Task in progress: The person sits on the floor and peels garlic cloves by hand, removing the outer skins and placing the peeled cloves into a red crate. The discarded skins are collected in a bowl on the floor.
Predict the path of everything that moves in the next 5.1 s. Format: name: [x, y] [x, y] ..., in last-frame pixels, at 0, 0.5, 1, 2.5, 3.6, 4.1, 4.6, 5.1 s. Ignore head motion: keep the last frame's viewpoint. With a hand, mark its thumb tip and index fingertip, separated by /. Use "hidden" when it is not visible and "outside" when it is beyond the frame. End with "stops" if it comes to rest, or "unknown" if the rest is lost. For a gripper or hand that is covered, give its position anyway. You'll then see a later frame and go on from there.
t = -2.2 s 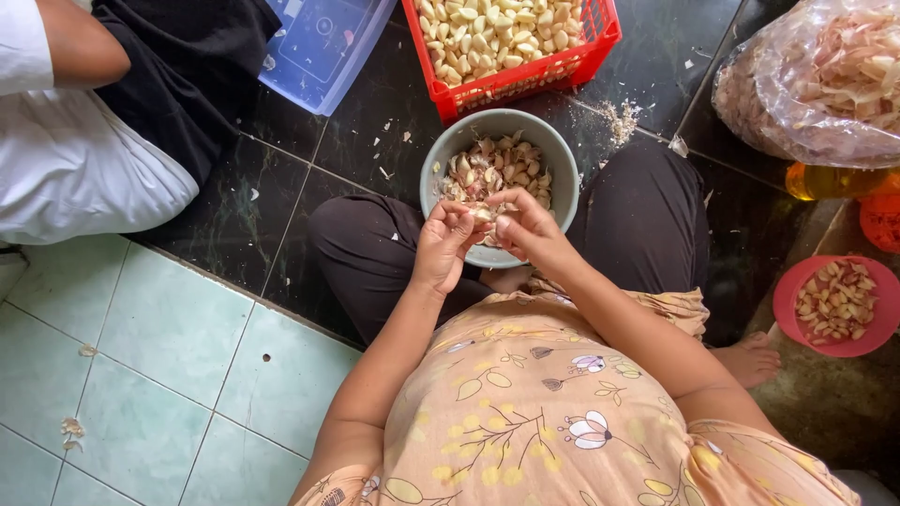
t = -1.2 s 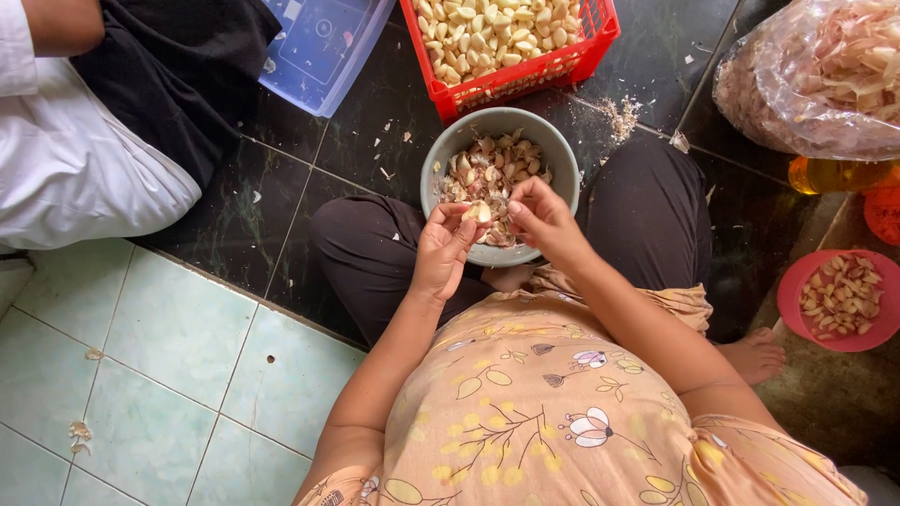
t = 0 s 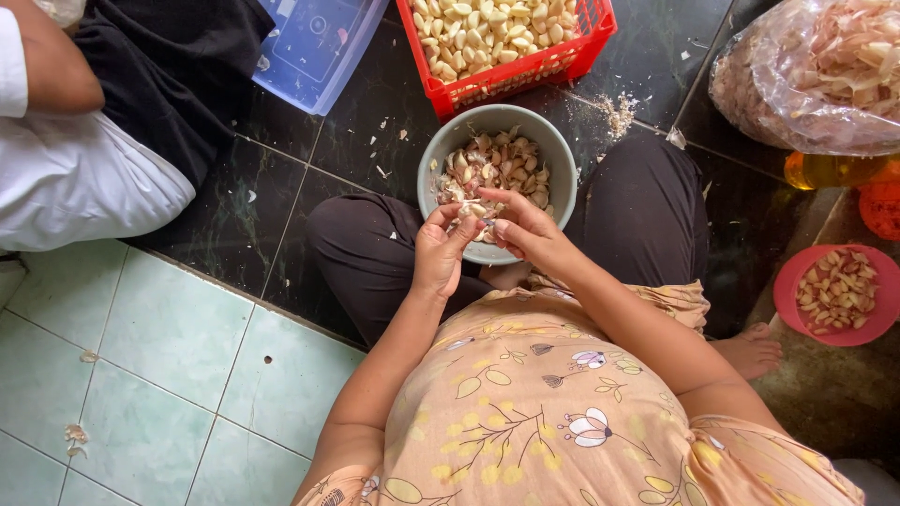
garlic clove: [471, 212] [478, 217] [474, 220] [459, 218] [480, 232] [490, 211] [476, 203] [475, 207]
small knife: [491, 214] hidden hidden [510, 178] [508, 213] [526, 200] hidden hidden
right hand: [500, 223]/[482, 191] [491, 219]/[478, 205] [493, 219]/[480, 207] [520, 173]/[511, 164] [479, 221]/[479, 218] [498, 204]/[501, 196] [503, 219]/[489, 193] [494, 214]/[487, 198]

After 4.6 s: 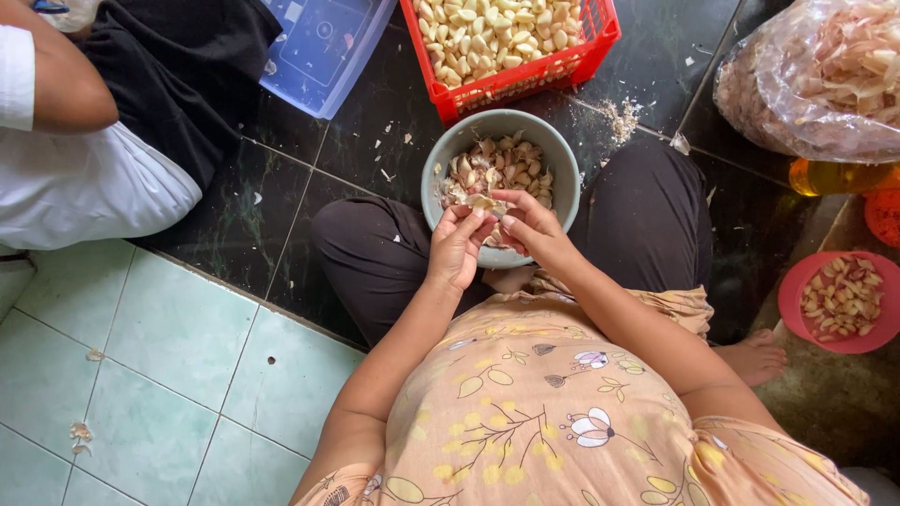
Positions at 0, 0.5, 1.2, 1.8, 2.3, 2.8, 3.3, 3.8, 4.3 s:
garlic clove: [480, 204] [479, 208] [489, 214] [463, 189] hidden hidden hidden hidden hidden
garlic clove: hidden hidden hidden hidden hidden [479, 182] [493, 213] [488, 220] [487, 221]
small knife: hidden hidden [514, 178] [549, 183] [543, 192] [523, 204] [499, 219] [496, 219] hidden
left hand: [481, 211]/[472, 209] [486, 213]/[474, 217] [489, 220]/[486, 200] [468, 168]/[466, 166] [469, 155]/[463, 149] [478, 187]/[481, 172] [490, 219]/[482, 207] [487, 220]/[483, 213] [493, 223]/[485, 214]
right hand: [506, 219]/[493, 194] [497, 215]/[490, 199] [532, 185]/[525, 174] [534, 177]/[528, 176] [520, 195]/[522, 187] [519, 203]/[507, 184] [502, 223]/[491, 199] [494, 225]/[485, 207] [502, 220]/[496, 210]

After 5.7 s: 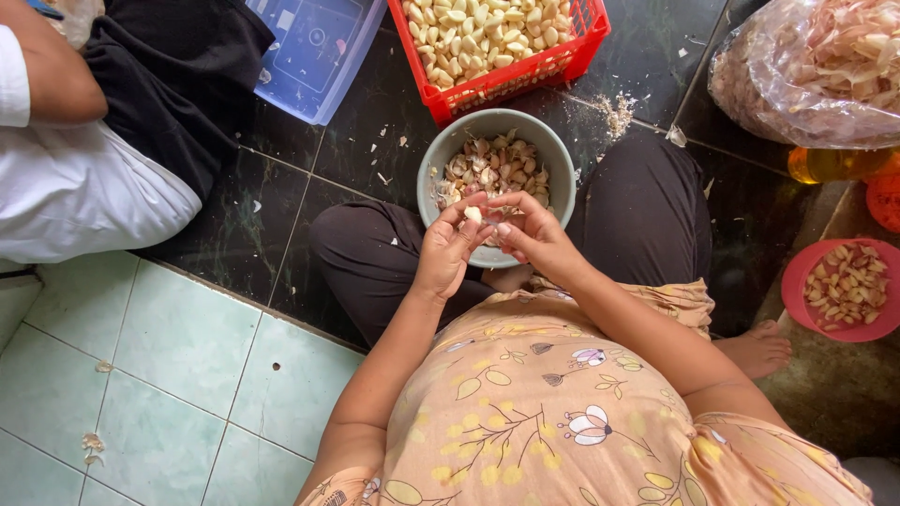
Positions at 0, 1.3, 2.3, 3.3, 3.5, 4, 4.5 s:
small knife: [499, 214] [506, 223] hidden hidden hidden hidden [543, 203]
left hand: [477, 218]/[480, 195] [471, 215]/[469, 202] [485, 222]/[479, 203] [481, 222]/[469, 208] [474, 224]/[474, 210] [479, 131]/[480, 114] [487, 177]/[482, 163]
right hand: [497, 226]/[489, 202] [516, 223]/[503, 214] [509, 210]/[501, 186] [500, 216]/[491, 206] [516, 195]/[510, 183] [537, 186]/[535, 180] [514, 205]/[527, 202]

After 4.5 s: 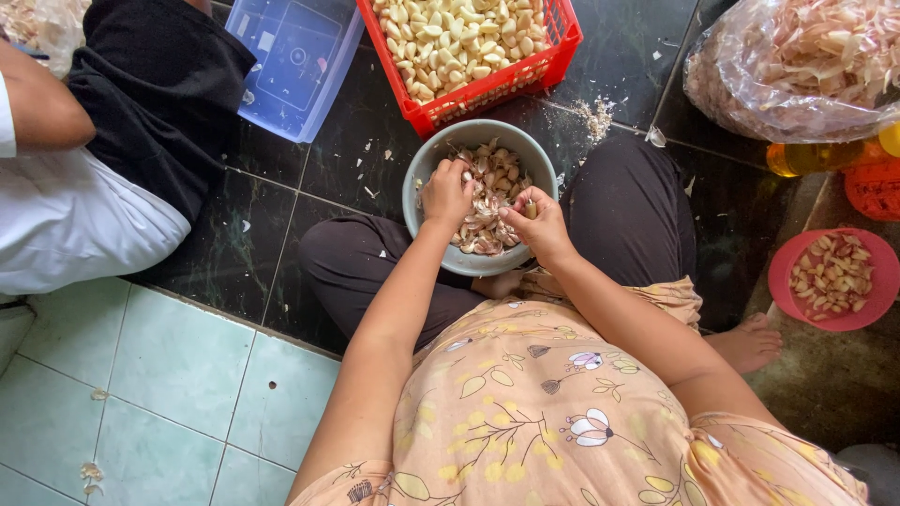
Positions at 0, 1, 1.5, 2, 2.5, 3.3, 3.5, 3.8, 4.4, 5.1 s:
small knife: [527, 207] [490, 224] [484, 224] [479, 224] [487, 210] [500, 188] [523, 182] [494, 216] [485, 228] [491, 218]
left hand: [472, 183]/[466, 170] [480, 219]/[472, 212] [488, 223]/[475, 218] [480, 226]/[468, 219] [489, 237]/[481, 222] [485, 237]/[472, 219] [480, 232]/[468, 211] stops
right hand: [499, 210]/[512, 206] [491, 225]/[479, 204] [490, 225]/[484, 214] [482, 230]/[477, 216] [495, 215]/[496, 218] [504, 189]/[502, 181] [512, 191]/[515, 175] [484, 233]/[477, 210] [483, 230]/[471, 213] [483, 238]/[475, 205]

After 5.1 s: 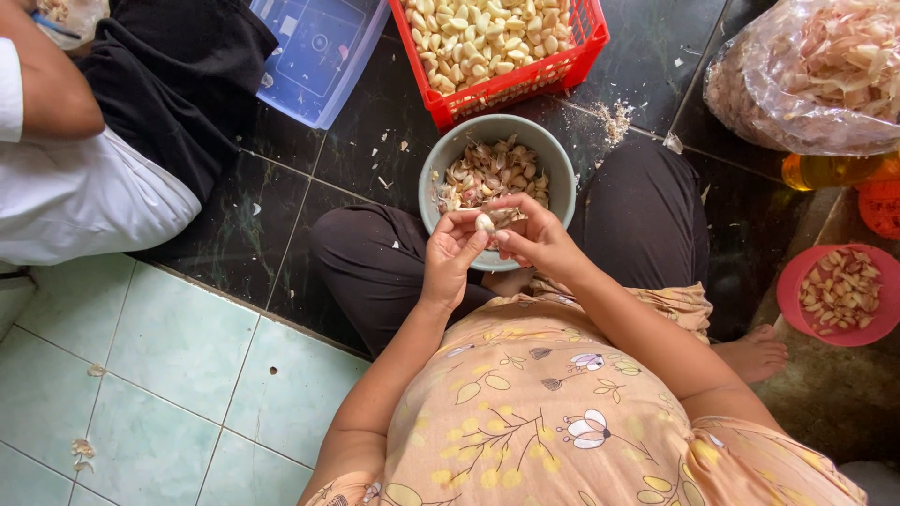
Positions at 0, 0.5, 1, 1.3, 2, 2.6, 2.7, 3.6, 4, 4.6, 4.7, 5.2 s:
garlic clove: [484, 224] [479, 221] [479, 221] [484, 220] [482, 219] [472, 209] [473, 212] [490, 214] [483, 222] [483, 106] hidden hidden
small knife: [505, 216] hidden hidden hidden [492, 218] [495, 213] [494, 216] hidden hidden [539, 199] [539, 204] [525, 201]
left hand: [487, 230]/[478, 211] [483, 227]/[469, 211] [480, 222]/[469, 212] [485, 227]/[475, 211] [494, 227]/[479, 210] [472, 217]/[466, 201] [473, 217]/[466, 203] [489, 221]/[487, 204] [494, 227]/[482, 213] [483, 129]/[476, 84] [478, 112]/[481, 84] [505, 185]/[502, 174]
right hand: [496, 236]/[489, 203] [506, 215]/[502, 206] [495, 219]/[487, 210] [503, 219]/[493, 196] [497, 222]/[491, 207] [492, 231]/[485, 204] [491, 226]/[485, 206] [505, 205]/[498, 193] [505, 221]/[494, 191] [519, 197]/[517, 201] [516, 201]/[519, 208] [524, 207]/[529, 194]

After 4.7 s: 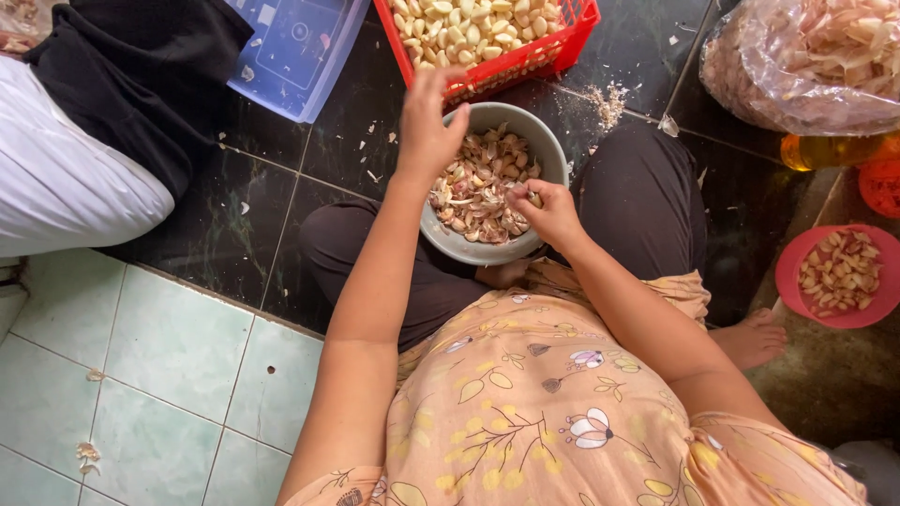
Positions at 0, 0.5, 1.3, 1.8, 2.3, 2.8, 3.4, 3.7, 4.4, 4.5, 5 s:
garlic clove: hidden hidden [489, 189] [487, 178] [486, 195] [479, 195] [472, 194] [472, 192] [471, 199] stops
small knife: [532, 198] [518, 195] [508, 187] [501, 179] [496, 185] [499, 183] [490, 200] hidden hidden hidden [500, 194]
left hand: [465, 105]/[467, 75] [497, 178]/[494, 167] [488, 192]/[480, 192] [489, 177]/[481, 184] [485, 196]/[482, 181] [480, 204]/[469, 185] [472, 198]/[461, 187] [471, 197]/[461, 185] [483, 208]/[464, 184] [485, 205]/[467, 182] [485, 206]/[469, 195]
right hand: [508, 196]/[511, 203] [517, 202]/[521, 188] [505, 200]/[493, 176] [503, 185]/[492, 168] [502, 185]/[496, 183] [504, 190]/[502, 178] [490, 206]/[480, 187] [492, 193]/[483, 183] [489, 206]/[482, 197] [491, 198]/[484, 189] [491, 207]/[482, 183]

